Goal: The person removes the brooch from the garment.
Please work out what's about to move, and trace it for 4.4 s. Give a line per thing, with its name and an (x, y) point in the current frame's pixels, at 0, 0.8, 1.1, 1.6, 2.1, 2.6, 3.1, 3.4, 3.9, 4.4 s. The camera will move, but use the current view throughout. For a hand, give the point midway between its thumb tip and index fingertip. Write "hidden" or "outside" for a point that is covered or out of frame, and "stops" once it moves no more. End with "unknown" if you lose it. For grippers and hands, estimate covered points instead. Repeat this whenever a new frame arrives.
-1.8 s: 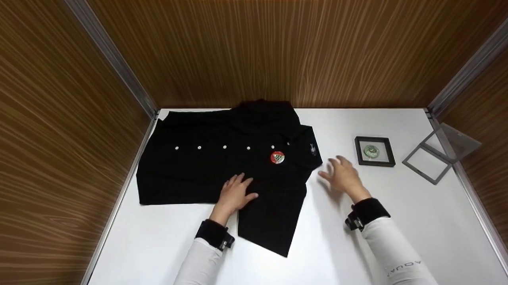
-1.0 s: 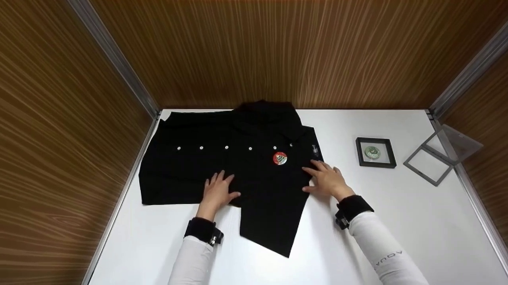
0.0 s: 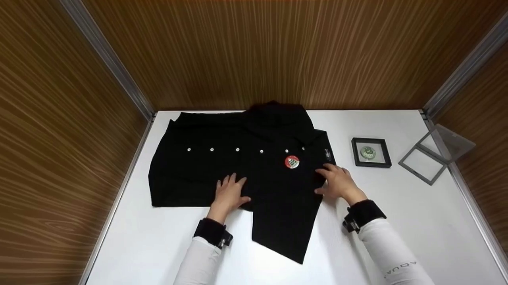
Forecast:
round red brooch: (291, 162) (291, 162) (291, 162) (289, 162) (284, 163) (284, 165) stops
left hand: (252, 186) (277, 173) (282, 170) (286, 165) (287, 159) (286, 162) (283, 164) stops
right hand: (320, 177) (303, 161) (302, 162) (301, 162) (295, 165) (299, 163) (295, 165) stops

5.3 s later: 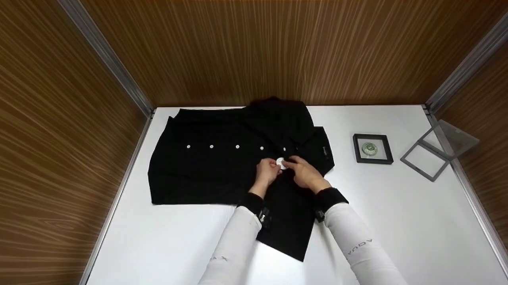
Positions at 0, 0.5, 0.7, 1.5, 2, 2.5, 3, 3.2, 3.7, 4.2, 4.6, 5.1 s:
round red brooch: (282, 163) (282, 164) (282, 162) (284, 160) (284, 159) (286, 156) (288, 157) (289, 157) (288, 161) (282, 162) (272, 162) (272, 159)
left hand: (283, 164) (283, 163) (282, 161) (287, 155) (289, 153) (291, 156) (294, 153) (295, 153) (295, 160) (289, 159) (281, 160) (278, 156)

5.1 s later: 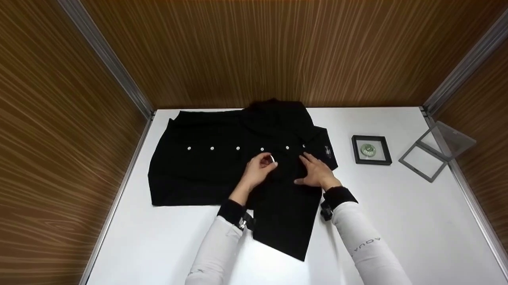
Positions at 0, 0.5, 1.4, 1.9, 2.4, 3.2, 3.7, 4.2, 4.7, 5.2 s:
left hand: (278, 157) (272, 150) (269, 151) (273, 156) (275, 157) (274, 158) (277, 158) stops

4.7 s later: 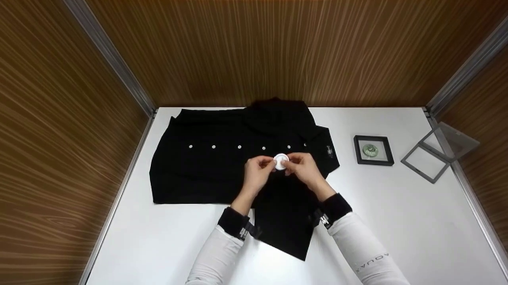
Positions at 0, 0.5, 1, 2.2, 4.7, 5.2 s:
round red brooch: (281, 162) (281, 162) (283, 161) (291, 167) (401, 169) (403, 181)
gray hinged display case: (433, 155) (433, 155) (433, 155) (433, 155) (433, 155) (421, 165)
left hand: (280, 159) (280, 160) (281, 159) (292, 168) unknown
right hand: (286, 160) (286, 160) (289, 158) (300, 164) (412, 168) (414, 178)

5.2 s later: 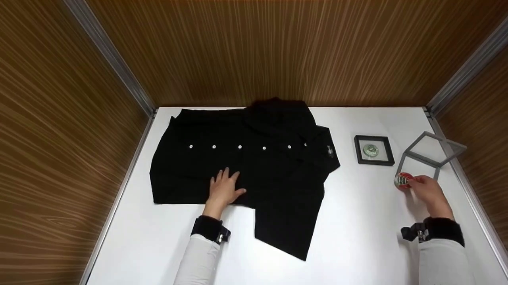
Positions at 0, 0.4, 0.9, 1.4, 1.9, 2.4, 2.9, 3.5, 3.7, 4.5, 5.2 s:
round red brooch: (404, 181) (405, 186) (419, 175) (417, 175) stops
right hand: (414, 178) (416, 182) (423, 172) unknown

